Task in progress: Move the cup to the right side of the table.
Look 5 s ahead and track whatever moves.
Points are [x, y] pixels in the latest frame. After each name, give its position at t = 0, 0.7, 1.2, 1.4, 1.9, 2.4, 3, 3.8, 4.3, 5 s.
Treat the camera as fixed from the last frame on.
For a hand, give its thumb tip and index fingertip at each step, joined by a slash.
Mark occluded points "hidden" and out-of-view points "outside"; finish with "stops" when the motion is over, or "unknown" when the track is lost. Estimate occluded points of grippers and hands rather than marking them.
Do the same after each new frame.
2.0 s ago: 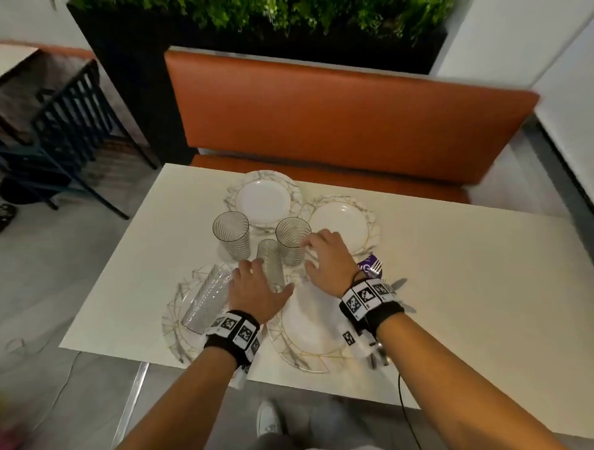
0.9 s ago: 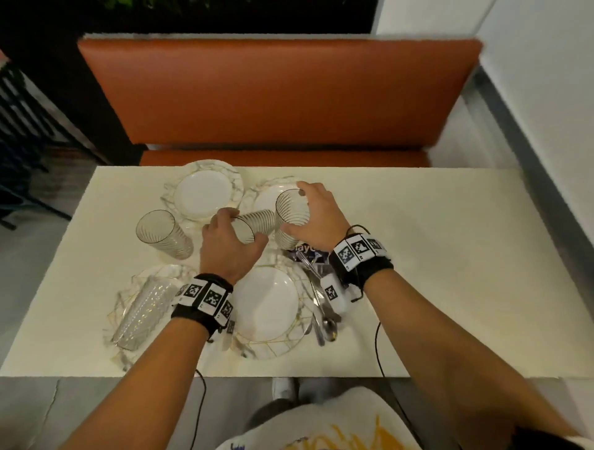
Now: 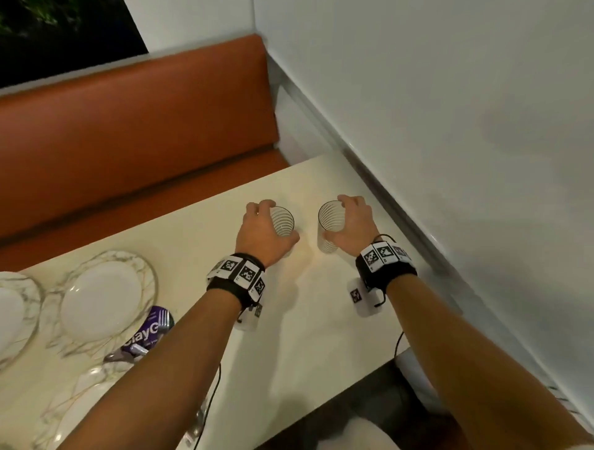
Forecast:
ribbed clear cup: [331, 224] [337, 180] [338, 171] stops
ribbed clear cup: [280, 224] [309, 186] stops
ribbed clear cup: outside outside outside outside outside outside outside [267, 241] [352, 216] [355, 205]
ribbed clear cup: outside outside outside outside outside outside outside [218, 260] [313, 221] [323, 209]
left hand: [298, 234]/[274, 205] [325, 188]/[303, 167] [336, 189]/[301, 157] [308, 199]/[283, 174] [95, 317]/[103, 306] outside outside [225, 273]/[196, 239] [325, 238]/[298, 208] [340, 215]/[306, 201]
right hand: [322, 233]/[341, 199] [332, 184]/[345, 155] [339, 180]/[348, 143] [326, 182]/[326, 153] [138, 293]/[123, 281] outside outside [250, 250]/[273, 216] [342, 224]/[361, 195] [347, 206]/[365, 184]

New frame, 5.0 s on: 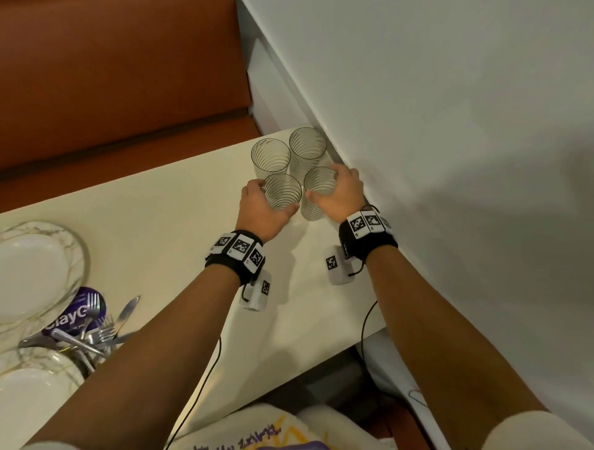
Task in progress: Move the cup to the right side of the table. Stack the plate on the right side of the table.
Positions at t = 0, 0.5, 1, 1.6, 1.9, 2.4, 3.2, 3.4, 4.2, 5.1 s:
ribbed clear cup: [282, 192] [285, 191] [297, 198] stops
white marbled plate with gold lines: [28, 401] [28, 401] [28, 401] [28, 401] [19, 423] [6, 381] outside outside outside outside
white marbled plate with gold lines: [23, 278] [23, 278] [23, 278] [23, 278] [23, 278] [23, 278] [23, 278] [43, 266] [61, 215] outside
left hand: [296, 203]/[261, 182] [284, 207]/[250, 187] [141, 289]/[149, 282] outside outside outside outside outside outside outside
right hand: [305, 193]/[330, 169] [313, 188]/[328, 164] [182, 244]/[169, 244] [49, 358]/[43, 358] [51, 375]/[59, 355] [45, 323]/[50, 324] [44, 252]/[48, 242] [72, 254]/[86, 234] [80, 175]/[70, 168] outside

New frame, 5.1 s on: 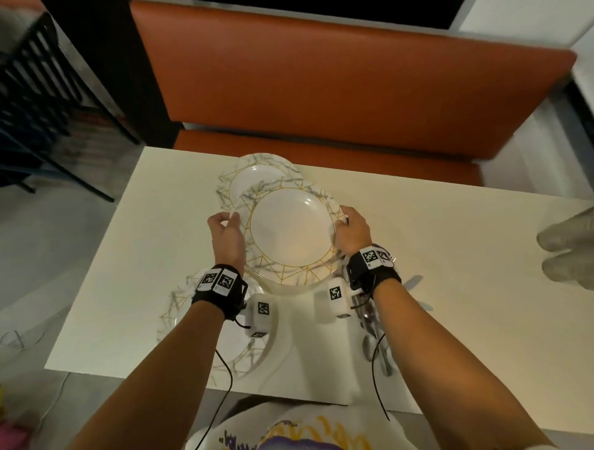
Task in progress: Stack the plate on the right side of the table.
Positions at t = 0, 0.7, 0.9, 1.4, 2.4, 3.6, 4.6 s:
white marbled plate with gold lines: [291, 227] [222, 202] [207, 204] [221, 200] [308, 233] [188, 246] [295, 225]
white marbled plate with gold lines: [257, 180] [257, 180] [271, 186] [312, 191] [305, 286] hidden hidden
white marbled plate with gold lines: [227, 332] [227, 332] [227, 332] [227, 332] [227, 332] [219, 328] [395, 239]
left hand: [235, 215]/[233, 217] [183, 209]/[164, 195] [167, 212]/[149, 198] [184, 203]/[166, 190] [249, 226]/[251, 205] [155, 251]/[123, 236] [261, 216]/[249, 189]
right hand: [342, 220]/[341, 205] [289, 192]/[295, 186] [293, 200]/[312, 193] [351, 190]/[353, 183] [358, 227]/[359, 217] [253, 289]/[258, 283] [458, 235]/[450, 233]

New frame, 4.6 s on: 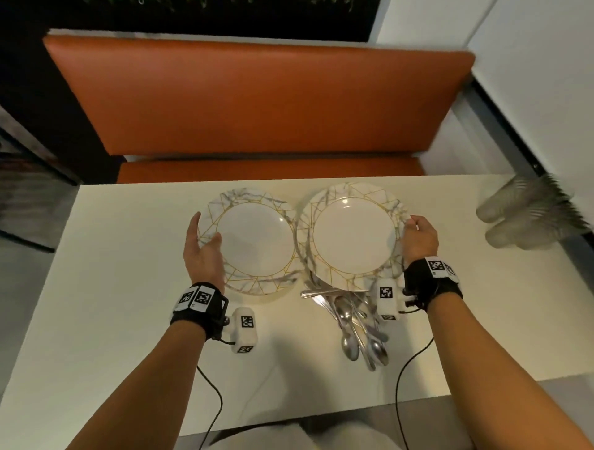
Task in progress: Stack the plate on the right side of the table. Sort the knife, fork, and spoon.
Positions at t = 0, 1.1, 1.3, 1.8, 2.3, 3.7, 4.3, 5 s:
white marbled plate with gold lines: [253, 239] [345, 250] [392, 259] [504, 300] [525, 299] [543, 301] stops
white marbled plate with gold lines: [354, 236] [357, 301] hidden hidden hidden hidden hidden hidden
silver table knife: [378, 295] [378, 295] [378, 295] [378, 295] [378, 295] [378, 295] [374, 295] [401, 279]
left hand: [218, 237]/[201, 212] [316, 234]/[295, 212] [362, 245]/[342, 220] [467, 284]/[441, 266] [493, 293]/[467, 273] [340, 282]/[343, 279] [361, 288]/[361, 282] [352, 288]/[353, 283]
right hand: [409, 222]/[402, 221] [377, 250]/[384, 237] [422, 260]/[429, 248] [533, 308]/[539, 301] [550, 312]/[558, 305] [396, 288]/[386, 288] [387, 299]/[387, 294] [430, 275]/[427, 271]

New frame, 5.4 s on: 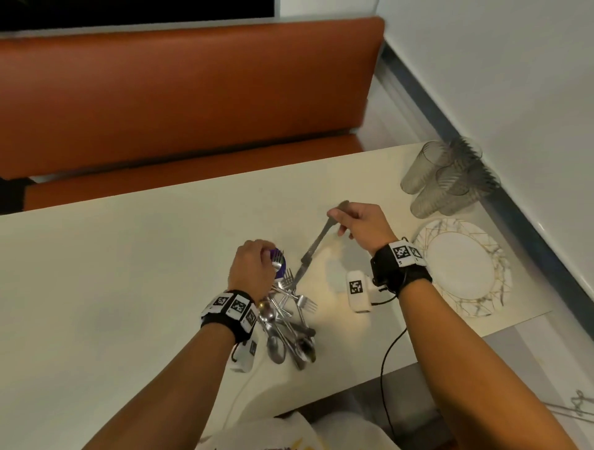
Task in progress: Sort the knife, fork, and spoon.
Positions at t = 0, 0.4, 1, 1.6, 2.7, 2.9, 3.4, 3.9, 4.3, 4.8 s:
silver table knife: [321, 237] [276, 218] [254, 236] [258, 233] [273, 212] [276, 217] [270, 220] [262, 224] [225, 234] [198, 275]
silver table knife: [300, 274] [300, 274] [298, 277] [305, 269] [287, 213] [276, 218] [269, 220] [261, 224] [223, 234] [196, 277]
left hand: [266, 250]/[273, 246] [265, 234]/[277, 240] [246, 252]/[257, 253] [247, 250]/[260, 249] [265, 237]/[278, 229] [269, 238]/[282, 230] [262, 239]/[279, 229] [255, 242]/[272, 236] [221, 258]/[230, 268] [190, 294]/[204, 306]
right hand: [333, 210]/[330, 213] [290, 205]/[290, 211] [306, 265]/[306, 261] [318, 252]/[317, 247] [292, 199]/[291, 192] [282, 209]/[283, 200] [280, 194]/[273, 181] [276, 200]/[264, 191] [243, 214]/[240, 198] [251, 313]/[247, 303]

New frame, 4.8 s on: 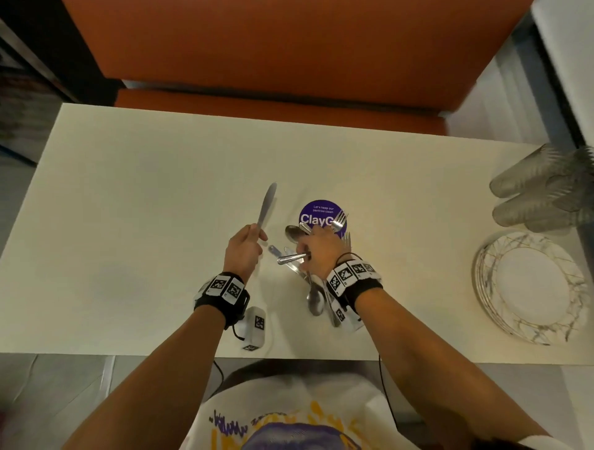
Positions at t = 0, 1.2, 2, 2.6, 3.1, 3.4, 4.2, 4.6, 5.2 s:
silver table knife: [265, 212] [268, 212] [270, 188] [324, 183] [323, 189] [327, 191] [304, 210] [308, 219] [284, 219]
silver table knife: [265, 212] [268, 212] [270, 188] [324, 183] [323, 189] [327, 191] [304, 210] [308, 219] [284, 219]
silver table knife: hidden [297, 253] [305, 209] [318, 201] [317, 200] [323, 197] [304, 210] [308, 219] [284, 219]
silver fork: hidden [361, 254] [334, 237] stops
left hand: [255, 226]/[265, 241] [260, 225]/[270, 238] [263, 209]/[274, 216] [313, 203]/[327, 212] [314, 207]/[322, 217] [311, 209]/[320, 223] [305, 231]/[304, 244] [324, 256]/[299, 259] [291, 242]/[279, 255]
right hand: [303, 262]/[301, 252] [299, 255]/[311, 250] [313, 186]/[313, 188] [333, 172]/[337, 163] [338, 168]/[335, 151] [342, 167]/[337, 160] [369, 249]/[359, 242] [345, 261]/[340, 254] [307, 275]/[310, 273]

